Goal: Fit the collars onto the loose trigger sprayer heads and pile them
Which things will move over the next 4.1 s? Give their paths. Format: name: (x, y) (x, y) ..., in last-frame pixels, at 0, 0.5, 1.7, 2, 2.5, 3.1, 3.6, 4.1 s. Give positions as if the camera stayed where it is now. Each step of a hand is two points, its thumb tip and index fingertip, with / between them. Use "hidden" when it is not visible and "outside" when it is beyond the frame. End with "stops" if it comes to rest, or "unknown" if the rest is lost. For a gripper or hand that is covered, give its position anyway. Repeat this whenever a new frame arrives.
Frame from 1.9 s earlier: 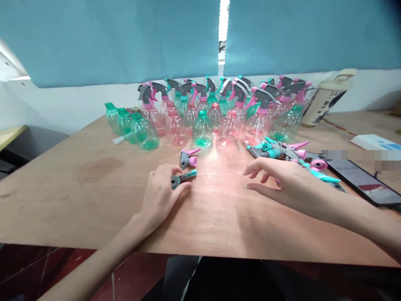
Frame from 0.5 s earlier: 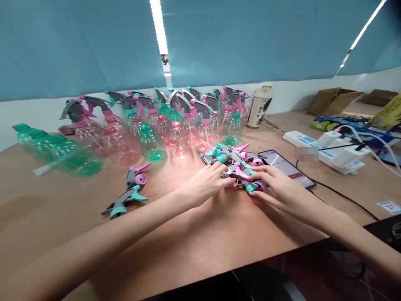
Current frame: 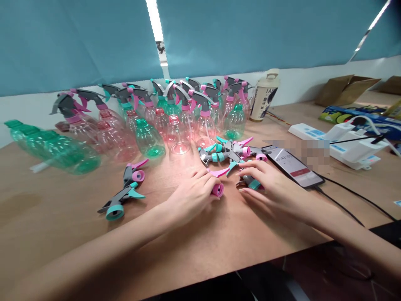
pink and grey trigger sprayer head: (217, 183) (187, 183) (180, 200) stops
teal and grey trigger sprayer head: (250, 181) hidden (251, 190) stops
teal and grey trigger sprayer head: hidden hidden (232, 177) (235, 176) (231, 185) (225, 189) (225, 189) (222, 194)
left hand: (219, 194)/(217, 190) (191, 191)/(192, 177) (185, 207)/(187, 195) (185, 208)/(186, 195) (186, 209)/(187, 196) stops
right hand: (246, 189)/(237, 178) (213, 174)/(209, 159) (216, 165)/(213, 155) (232, 157)/(231, 152) (231, 174)/(226, 170) (206, 176)/(205, 157) (216, 176)/(223, 173) (210, 201)/(205, 174)

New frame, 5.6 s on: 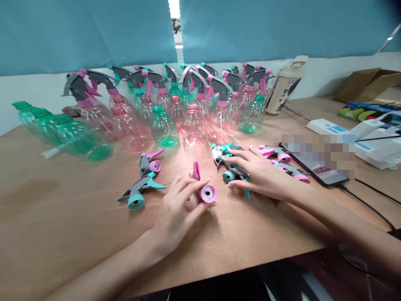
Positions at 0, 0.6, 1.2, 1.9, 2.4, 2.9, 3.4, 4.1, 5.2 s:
pink and grey trigger sprayer head: (204, 189) (192, 182) (191, 182) (198, 184) (202, 189) (208, 191) (204, 189) stops
left hand: (208, 198)/(210, 183) (200, 189)/(199, 178) (197, 189)/(200, 179) (202, 195)/(207, 184) (206, 201)/(212, 193) (212, 205)/(215, 201) (207, 199)/(212, 189) stops
right hand: (228, 183)/(223, 163) (204, 224)/(202, 200) (201, 198)/(191, 185) (205, 199)/(202, 190) (212, 192)/(208, 196) (219, 205)/(213, 205) (217, 196)/(209, 192) (214, 200)/(206, 191) (207, 222)/(204, 189)

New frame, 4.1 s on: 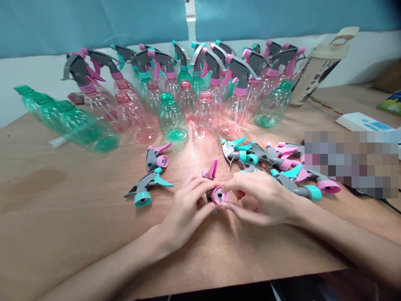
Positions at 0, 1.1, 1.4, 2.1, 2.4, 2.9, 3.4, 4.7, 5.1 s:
left hand: (218, 203)/(225, 191) (217, 200)/(225, 191) (217, 201)/(226, 191) (219, 203)/(226, 197) (217, 201)/(225, 189) (217, 200)/(225, 188) (225, 209)/(228, 203) (218, 197)/(221, 184) (215, 200)/(222, 184)
right hand: (228, 206)/(219, 195) (221, 230)/(217, 192) (219, 236)/(219, 202) (228, 206)/(222, 206) (230, 204)/(223, 203) (231, 193)/(224, 198) (234, 194)/(226, 203) (226, 196)/(224, 197) (230, 193)/(226, 191)

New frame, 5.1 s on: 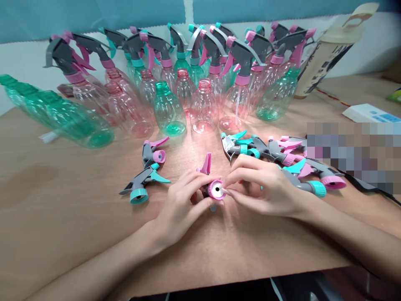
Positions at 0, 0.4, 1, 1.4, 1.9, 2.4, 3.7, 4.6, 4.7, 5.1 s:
pink and grey trigger sprayer head: (212, 185) (213, 185) (213, 185) (215, 186) (211, 183) (213, 184) (121, 163) (142, 160) stops
left hand: (214, 197)/(221, 181) (215, 196)/(224, 179) (216, 196)/(223, 183) (219, 199)/(226, 185) (216, 195)/(224, 178) (217, 195)/(225, 177) (111, 189)/(117, 174) (134, 189)/(139, 164) (142, 188)/(142, 160) (181, 171)/(182, 153)
right hand: (229, 190)/(226, 188) (228, 194)/(223, 189) (223, 197)/(220, 187) (226, 195)/(222, 189) (221, 192)/(224, 194) (225, 192)/(219, 187) (217, 190)/(211, 180) (247, 178)/(246, 155) (250, 184)/(248, 160) (248, 193)/(245, 157)

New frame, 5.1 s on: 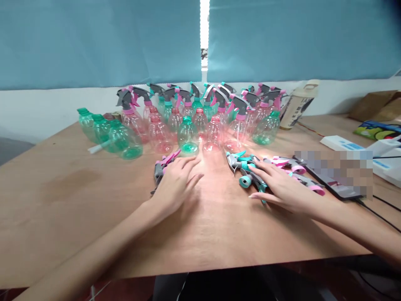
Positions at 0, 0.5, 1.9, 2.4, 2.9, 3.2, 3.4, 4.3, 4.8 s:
teal and grey trigger sprayer head: (237, 161) (242, 159) (222, 184) (220, 184) (219, 184) (219, 183) (219, 184) (223, 181) (227, 179)
teal and grey trigger sprayer head: (253, 182) (252, 182) hidden hidden (276, 182) (274, 183) (273, 192) (272, 185) (278, 178)
teal and grey trigger sprayer head: hidden hidden (237, 169) (244, 167) (249, 163) (249, 163) (249, 163) (249, 163) (242, 162)
left hand: (201, 174)/(202, 161) (239, 166)/(245, 159) (226, 191)/(227, 180) (225, 190)/(224, 181) (224, 189)/(223, 182) (224, 188)/(223, 181) (223, 189)/(223, 180) (230, 186)/(228, 177) (233, 186)/(231, 177)
right hand: (251, 196)/(247, 168) (248, 188)/(243, 174) (238, 183)/(231, 173) (245, 170)/(248, 170) (266, 163)/(271, 153) (260, 165)/(260, 158) (260, 166)/(260, 159) (249, 192)/(243, 161) (242, 170)/(243, 168)

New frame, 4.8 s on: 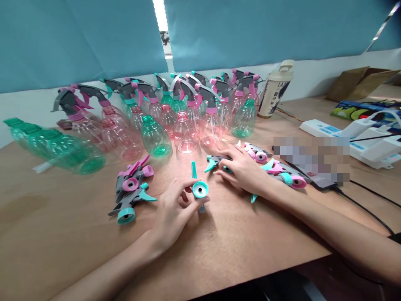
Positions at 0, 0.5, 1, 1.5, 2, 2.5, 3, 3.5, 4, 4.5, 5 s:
teal and grey trigger sprayer head: (199, 188) (197, 191) (194, 191) (201, 196) (206, 195) (208, 196) (207, 194) (211, 195) (211, 197) (208, 192) (207, 192)
teal and grey trigger sprayer head: (250, 183) (253, 175) stops
left hand: (203, 197)/(201, 186) (200, 200)/(203, 187) (196, 199)/(200, 190) (203, 206)/(207, 193) (200, 205)/(212, 189) (202, 206)/(212, 190) (205, 206)/(211, 189) (204, 207)/(218, 197) (206, 208)/(218, 200) (204, 205)/(215, 189) (204, 206)/(213, 189)
right hand: (216, 175)/(218, 171) (213, 192)/(212, 191) (208, 205)/(200, 193) (207, 211)/(204, 200) (208, 214)/(204, 204) (209, 215)/(210, 209) (216, 201)/(211, 193) (221, 205)/(224, 202) (221, 205)/(224, 203) (215, 207)/(226, 208) (218, 203)/(227, 205)

